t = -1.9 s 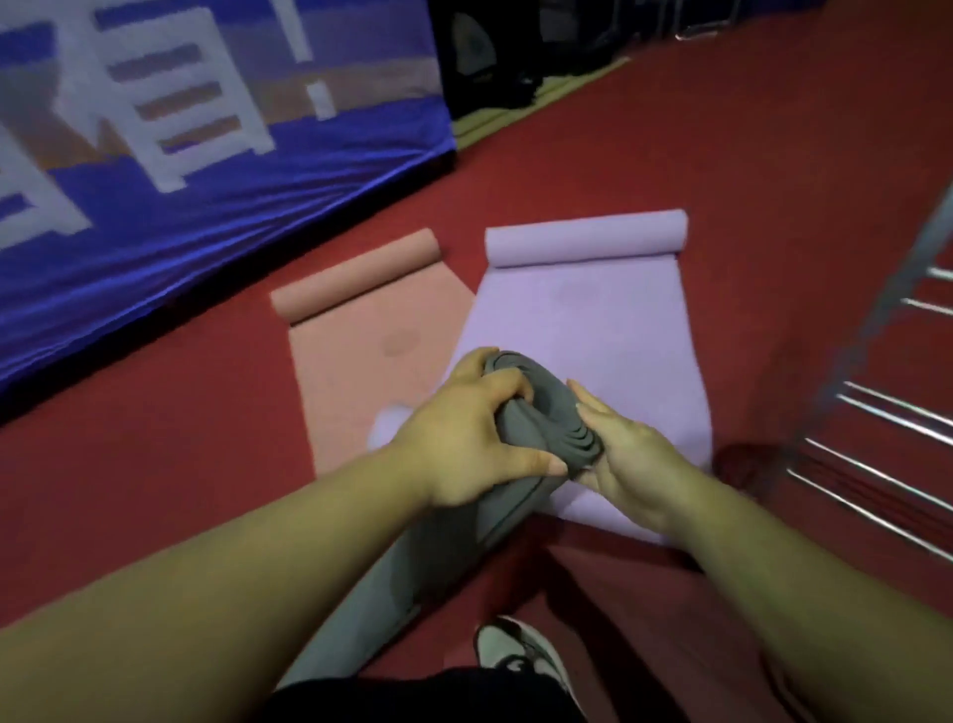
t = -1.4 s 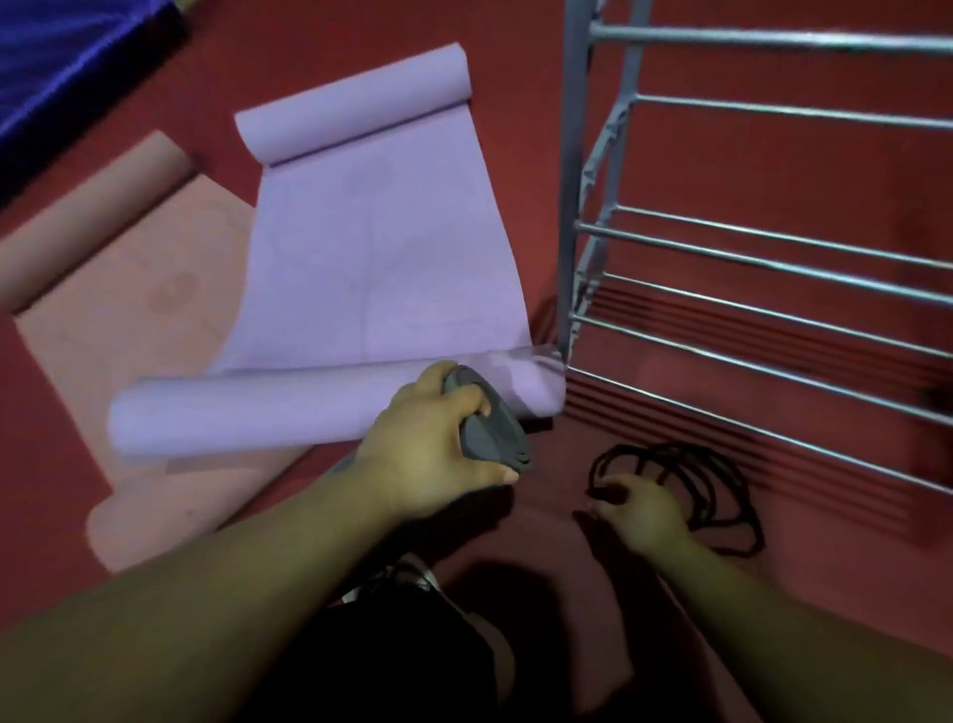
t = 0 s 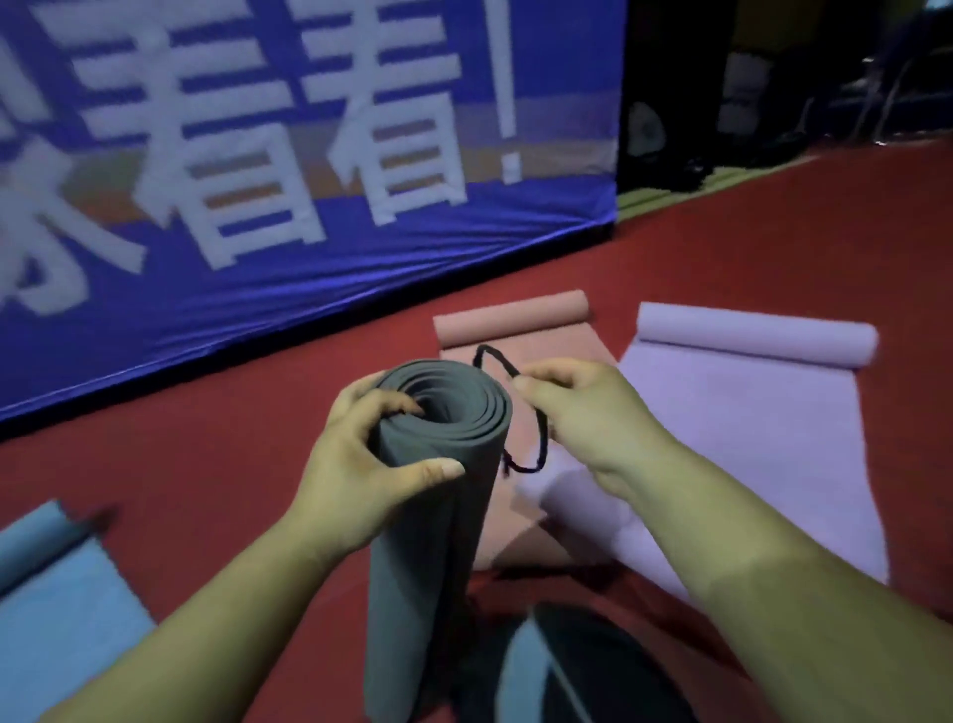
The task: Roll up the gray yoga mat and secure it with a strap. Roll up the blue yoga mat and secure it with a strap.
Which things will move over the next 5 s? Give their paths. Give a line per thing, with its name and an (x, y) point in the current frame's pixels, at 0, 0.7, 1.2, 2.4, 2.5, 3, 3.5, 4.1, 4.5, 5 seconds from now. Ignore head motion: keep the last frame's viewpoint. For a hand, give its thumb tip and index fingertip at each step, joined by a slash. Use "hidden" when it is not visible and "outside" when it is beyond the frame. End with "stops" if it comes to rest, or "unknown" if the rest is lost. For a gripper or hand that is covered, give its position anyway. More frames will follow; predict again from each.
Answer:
gray yoga mat: (429, 537) (269, 591) (262, 582) (278, 543) (281, 542) (291, 523) (281, 523) (277, 574) (269, 583) (269, 583)
black elastic strap: (514, 410) (302, 406) (297, 422) (311, 463) (309, 476) (320, 504) (304, 496) (242, 516) (240, 524) (240, 524)
left hand: (458, 475)/(429, 418) (184, 575)/(123, 398) (191, 562)/(129, 425) (254, 522)/(182, 480) (253, 535)/(185, 491) (264, 554)/(193, 471) (277, 545)/(200, 479) (272, 621)/(258, 577) (255, 656)/(239, 608) outside
right hand: (512, 380)/(508, 384) (209, 441)/(202, 444) (197, 452)/(204, 446) (250, 472)/(271, 455) (271, 478)/(280, 468) (299, 502)/(305, 496) (302, 509)/(296, 472) (311, 618)/(314, 578) (299, 626)/(305, 583) outside

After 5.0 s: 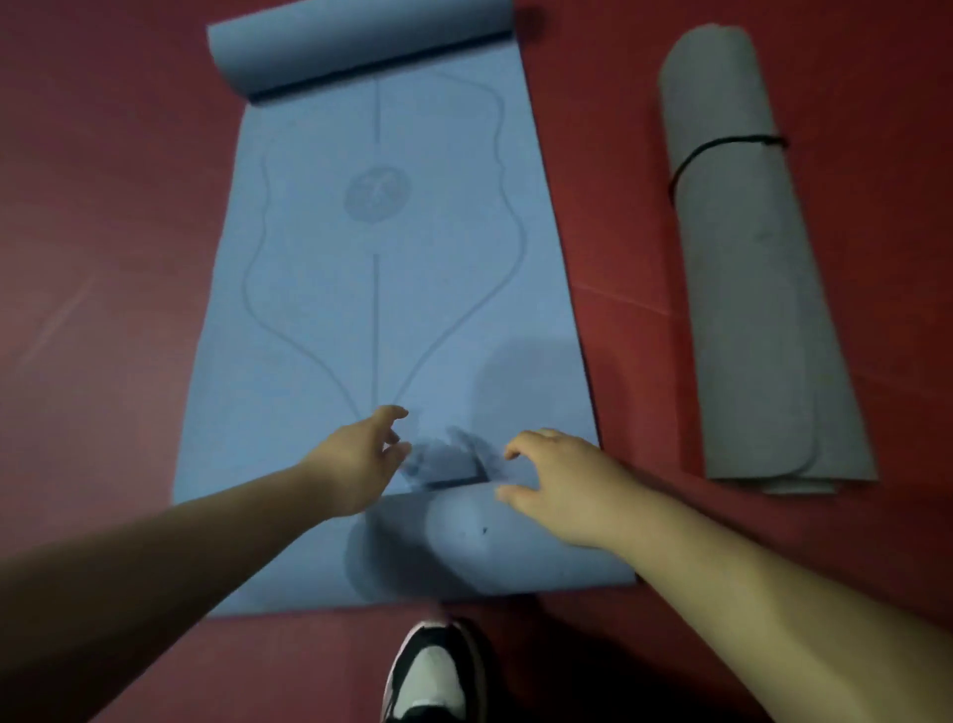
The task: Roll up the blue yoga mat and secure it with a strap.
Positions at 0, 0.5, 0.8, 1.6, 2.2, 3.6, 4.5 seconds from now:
blue yoga mat: (380, 306) (325, 422) (311, 456) (304, 556) (314, 576) (342, 557) (351, 531)
left hand: (407, 443)/(403, 414) (355, 651)/(348, 592) (349, 673)/(353, 620) outside/(315, 714) outside outside/(318, 713) outside/(337, 686)
right hand: (497, 489)/(505, 456) (428, 663)/(454, 581) (399, 701)/(422, 645) outside outside outside/(415, 709) outside/(455, 687)

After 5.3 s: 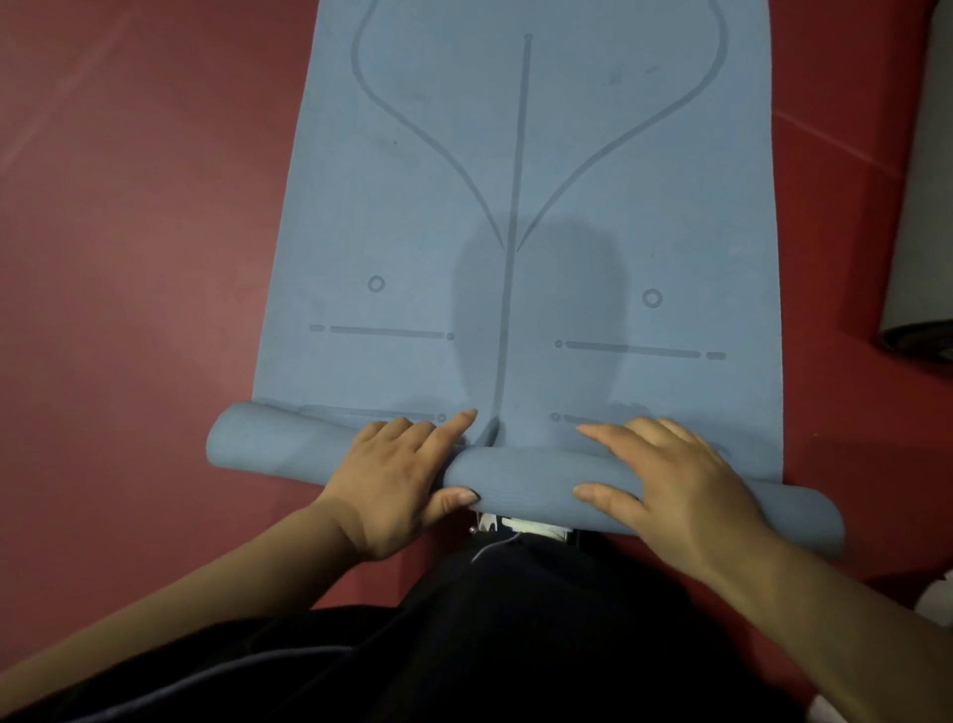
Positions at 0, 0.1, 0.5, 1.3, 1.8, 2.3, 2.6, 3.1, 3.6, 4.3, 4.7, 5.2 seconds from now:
blue yoga mat: (514, 276) (516, 275) (515, 260) (514, 239) (513, 237) (514, 224) (516, 217) (536, 231) (545, 257) (542, 244) (540, 238) (536, 221)
left hand: (476, 485)/(463, 409) (473, 470)/(471, 394) (475, 453)/(445, 387) (481, 435)/(460, 367) (476, 428)/(465, 348) (457, 429)/(439, 366) (461, 410)/(442, 361) (495, 436)/(478, 385) (514, 486)/(502, 428) (502, 461)/(507, 401) (509, 468)/(505, 402) (502, 434)/(507, 378)
right hand: (580, 483)/(584, 431) (589, 475)/(597, 433) (584, 457)/(605, 438) (567, 432)/(596, 410) (562, 433)/(575, 387) (567, 418)/(545, 369) (552, 431)/(542, 371) (609, 428)/(570, 370) (611, 495)/(593, 431) (599, 471)/(585, 414) (597, 458)/(571, 392) (590, 448)/(566, 389)

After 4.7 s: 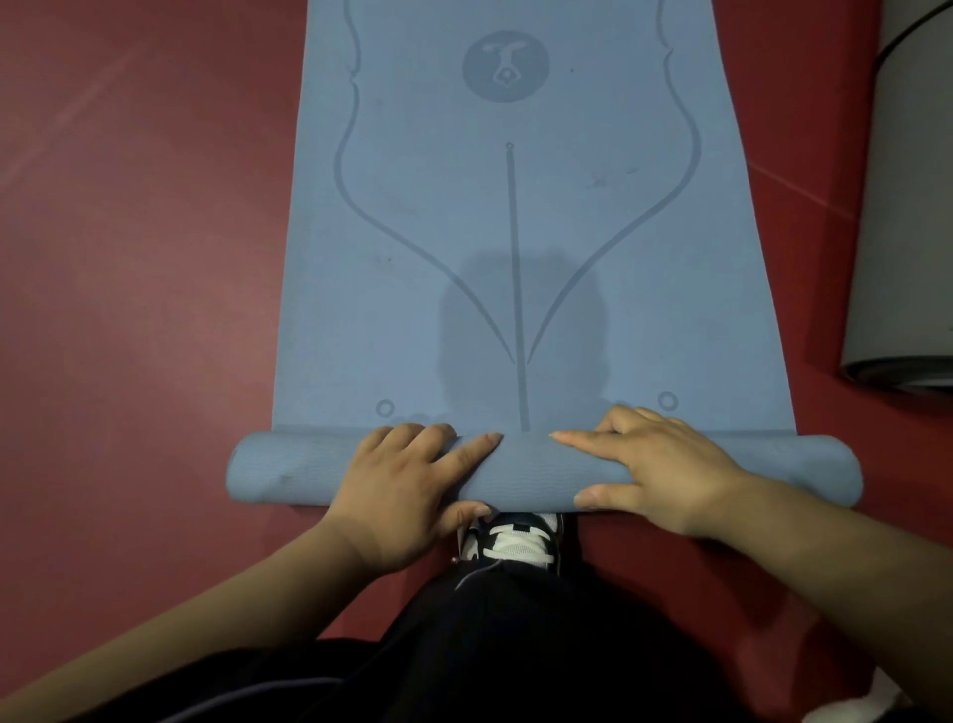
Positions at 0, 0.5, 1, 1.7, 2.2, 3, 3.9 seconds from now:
blue yoga mat: (520, 276) (516, 260) (514, 256) (513, 236) (514, 231) (513, 219) (512, 209)
left hand: (488, 499)/(485, 432) (482, 465)/(488, 409) (478, 456)/(482, 399) (470, 442)/(473, 388) (461, 449)/(467, 384) (461, 426)/(468, 365) (457, 397)/(469, 337)
right hand: (575, 489)/(550, 423) (568, 479)/(545, 420) (568, 460)/(563, 409) (572, 443)/(566, 398) (564, 412)/(554, 372) (576, 406)/(561, 359) (592, 409)/(587, 356)

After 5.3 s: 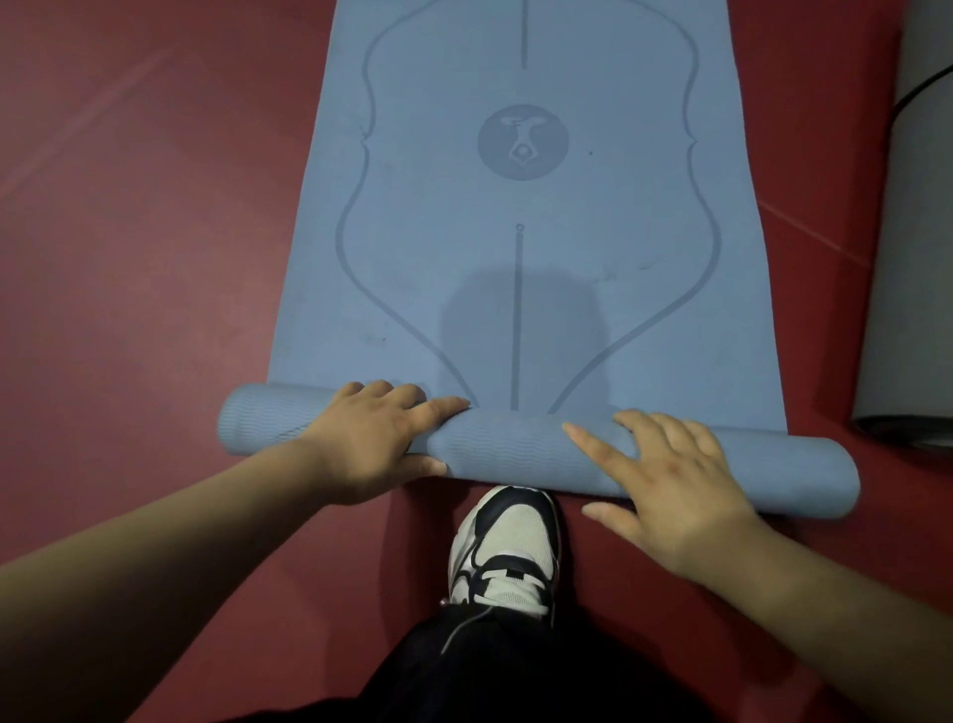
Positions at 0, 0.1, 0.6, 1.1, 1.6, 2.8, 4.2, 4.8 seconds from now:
blue yoga mat: (521, 268) (522, 265) (520, 254) (522, 245) (523, 238) (524, 200) (521, 254) (521, 248)
left hand: (444, 461)/(459, 394) (445, 458)/(459, 391) (443, 447)/(455, 385) (441, 441)/(449, 375) (450, 446)/(459, 365) (438, 409)/(444, 325) (448, 454)/(456, 385) (450, 449)/(454, 379)
right hand: (587, 497)/(573, 425) (585, 487)/(573, 424) (590, 473)/(581, 406) (586, 451)/(582, 381) (581, 432)/(593, 367) (585, 393)/(601, 326) (593, 483)/(600, 420) (593, 472)/(598, 408)

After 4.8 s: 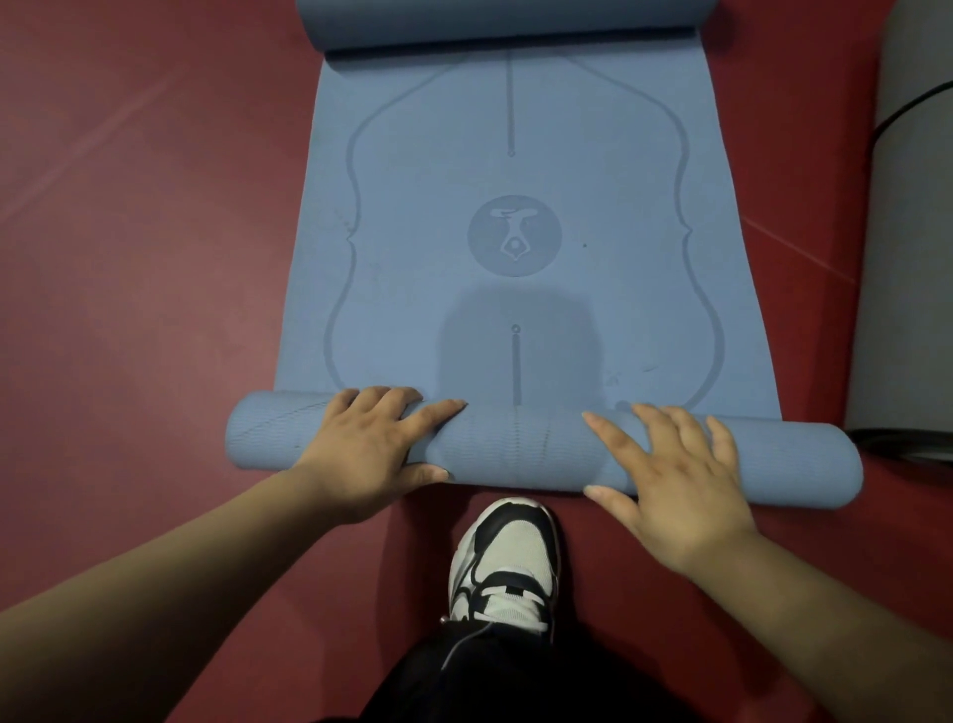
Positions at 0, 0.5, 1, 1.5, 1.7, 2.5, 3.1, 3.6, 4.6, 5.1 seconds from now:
blue yoga mat: (518, 268) (518, 258) (519, 253) (518, 247) (517, 246) (517, 234) (517, 233) (519, 229) (519, 253) (521, 289)
left hand: (450, 465)/(454, 395) (449, 460)/(454, 393) (450, 450)/(455, 382) (447, 442)/(450, 371) (443, 437)/(446, 373) (445, 417)/(450, 354) (445, 412)/(455, 344) (452, 413)/(457, 334) (443, 432)/(452, 362) (453, 479)/(467, 401)
right hand: (591, 487)/(595, 423) (595, 483)/(601, 416) (594, 449)/(601, 375) (598, 439)/(604, 371) (599, 440)/(603, 368) (604, 440)/(613, 368) (601, 423)/(613, 350) (597, 402)/(610, 328) (591, 440)/(594, 364) (605, 496)/(598, 413)

